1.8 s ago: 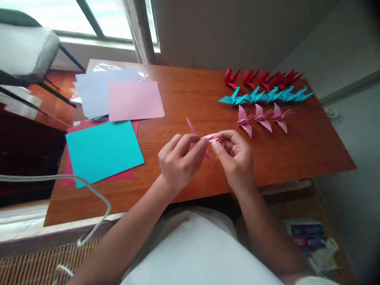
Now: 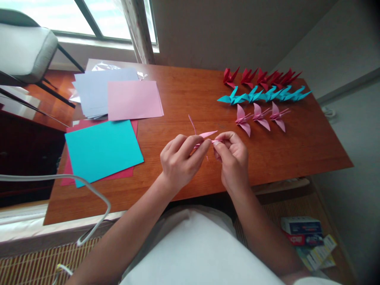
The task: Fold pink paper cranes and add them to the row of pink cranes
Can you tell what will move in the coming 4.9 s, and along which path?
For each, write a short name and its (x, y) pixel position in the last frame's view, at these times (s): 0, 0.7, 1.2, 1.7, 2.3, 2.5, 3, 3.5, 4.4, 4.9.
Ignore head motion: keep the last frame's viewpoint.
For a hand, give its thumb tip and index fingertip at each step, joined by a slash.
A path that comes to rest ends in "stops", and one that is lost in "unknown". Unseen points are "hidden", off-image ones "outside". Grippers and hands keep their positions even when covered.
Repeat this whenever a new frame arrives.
pink paper crane: (201, 140) (200, 139) (202, 143) (204, 147) (211, 160) (211, 166) (206, 172) (206, 170) (209, 167) (211, 165)
left hand: (206, 147)/(213, 144) (204, 145)/(208, 143) (206, 142)/(206, 142) (206, 142)/(208, 142) (217, 153)/(213, 150) (218, 157)/(213, 155) (213, 162)/(208, 162) (215, 158)/(208, 158) (220, 156)/(213, 157) (218, 154)/(214, 154)
right hand: (215, 141)/(218, 143) (212, 140)/(214, 141) (210, 143)/(210, 142) (212, 144)/(209, 145) (221, 140)/(218, 144) (217, 149)/(214, 145) (217, 158)/(216, 153) (211, 154)/(212, 151) (215, 154)/(211, 150) (213, 150)/(215, 149)

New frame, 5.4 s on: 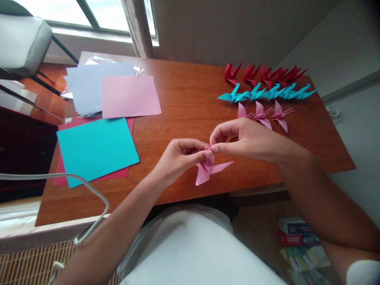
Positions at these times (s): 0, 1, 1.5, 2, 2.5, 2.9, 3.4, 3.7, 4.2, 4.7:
pink paper crane: (208, 166) (207, 166) (207, 156) (207, 154) (208, 153) (213, 156) stops
left hand: (218, 157)/(213, 156) (217, 155)/(211, 155) (210, 145)/(209, 147) (208, 144)/(209, 141) (208, 143)/(204, 134) (200, 144)/(204, 144) (203, 145)/(205, 146) (204, 146)/(206, 147) (207, 148)/(204, 148) (206, 147)/(203, 148)
right hand: (212, 151)/(212, 151) (209, 147)/(210, 150) (209, 145)/(206, 144) (206, 142)/(209, 141) (204, 141)/(205, 144) (209, 143)/(209, 146) stops

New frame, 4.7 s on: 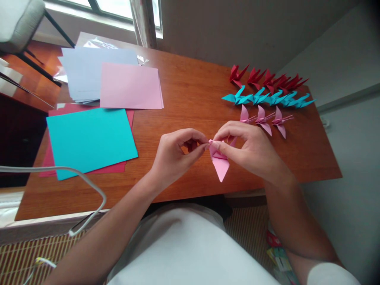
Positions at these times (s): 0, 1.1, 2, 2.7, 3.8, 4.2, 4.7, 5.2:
pink paper crane: (219, 157) (219, 157) (220, 160) (218, 160) (217, 156) (220, 150) (222, 137) (222, 135)
left hand: (211, 146)/(207, 147) (209, 144)/(208, 147) (214, 145)/(210, 149) (206, 139)/(206, 142) (212, 145)/(212, 149) (208, 143)/(211, 141) (209, 147)/(215, 145) (215, 151)/(216, 148)
right hand: (213, 144)/(213, 148) (215, 144)/(217, 149) (212, 147)/(215, 151) (213, 147)/(215, 151) (216, 145)/(218, 148) (218, 143)/(219, 146) (227, 148)/(223, 149) (224, 150)/(217, 149)

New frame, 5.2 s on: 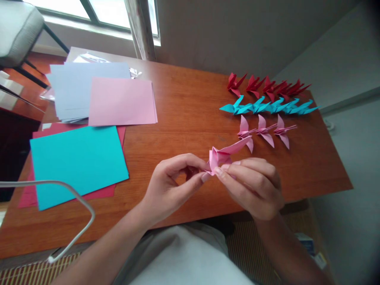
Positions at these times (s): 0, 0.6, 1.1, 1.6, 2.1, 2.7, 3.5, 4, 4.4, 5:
pink paper crane: (220, 158) (210, 156) (203, 151) (204, 152) (198, 155) (197, 156) (196, 157) stops
left hand: (212, 178)/(213, 176) (209, 169)/(204, 168) (202, 164)/(203, 162) (203, 162)/(200, 158) (197, 161)/(200, 159) (196, 161)/(201, 161) (194, 162)/(199, 159) (198, 163)/(199, 162) stops
right hand: (223, 174)/(215, 176) (211, 165)/(205, 167) (206, 166)/(201, 165) (203, 164)/(198, 163) (203, 163)/(198, 160) (202, 160)/(198, 161) (200, 162)/(195, 161) (202, 163)/(198, 164) (200, 163)/(196, 165) (197, 163)/(194, 164)

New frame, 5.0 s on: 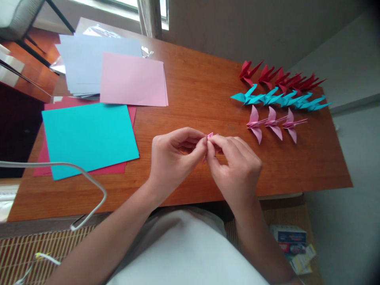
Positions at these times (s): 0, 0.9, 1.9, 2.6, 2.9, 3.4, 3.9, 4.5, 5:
pink paper crane: (209, 140) (211, 139) (216, 143) (224, 161) (226, 162) (226, 162) (225, 162) (228, 164) (229, 165)
left hand: (212, 143)/(211, 144) (212, 139)/(209, 141) (218, 145)/(213, 141) (214, 146)/(218, 146) (215, 147)/(219, 149) (215, 147)/(218, 149) (218, 147)/(217, 150) (216, 148)/(217, 152) (220, 150)/(219, 151)
right hand: (211, 143)/(207, 145) (212, 144)/(206, 142) (219, 144)/(212, 140) (224, 148)/(222, 143) (225, 149)/(222, 145) (226, 148)/(222, 145) (225, 149)/(221, 146) (226, 148)/(224, 140) (225, 149)/(225, 144)

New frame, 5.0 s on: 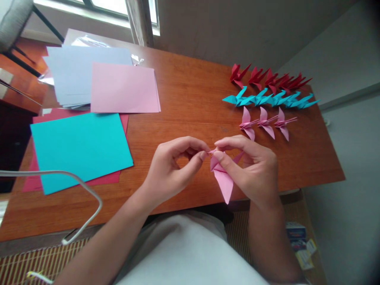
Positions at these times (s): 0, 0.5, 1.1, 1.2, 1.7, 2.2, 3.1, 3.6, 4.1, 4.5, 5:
left hand: (212, 155)/(211, 155) (216, 155)/(210, 161) (213, 157)/(208, 164) (212, 157)/(208, 165) (214, 159)/(211, 163) (211, 159)/(207, 165) (213, 159)/(209, 165) (213, 159)/(210, 165) (214, 160)/(211, 166) (210, 156)/(207, 162) (211, 158)/(209, 162)
right hand: (217, 154)/(216, 149) (215, 156)/(213, 148) (215, 157)/(214, 149) (215, 157)/(212, 149) (215, 158)/(212, 149) (213, 160)/(214, 140) (215, 157)/(213, 160) (214, 156)/(213, 159) (213, 156)/(214, 160) (215, 156)/(214, 154) (212, 159)/(213, 164)

